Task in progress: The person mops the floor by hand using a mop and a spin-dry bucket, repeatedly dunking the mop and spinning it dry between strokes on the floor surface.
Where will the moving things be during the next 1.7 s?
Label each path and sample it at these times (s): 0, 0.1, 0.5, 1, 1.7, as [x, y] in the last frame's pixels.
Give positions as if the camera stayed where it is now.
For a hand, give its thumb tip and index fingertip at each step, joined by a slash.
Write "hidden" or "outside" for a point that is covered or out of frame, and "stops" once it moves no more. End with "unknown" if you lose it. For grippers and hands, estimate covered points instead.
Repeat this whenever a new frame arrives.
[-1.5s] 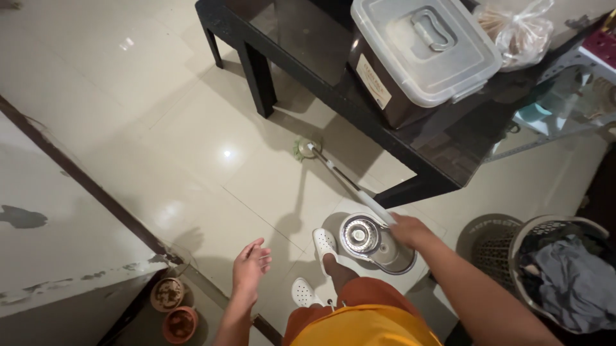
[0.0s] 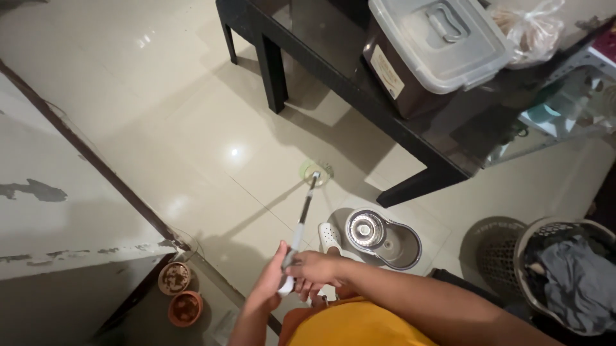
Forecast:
spin mop with green head and white handle: [303, 217] [298, 221] [274, 226] [270, 242] [275, 250]
left hand: [283, 246]/[297, 255] [286, 257]/[286, 253] [223, 281]/[228, 265] [223, 288]/[222, 276] [225, 302]/[234, 285]
right hand: [292, 268]/[292, 272] [295, 268]/[294, 270] [381, 237]/[373, 234] [414, 234]/[405, 230] [427, 244]/[418, 240]

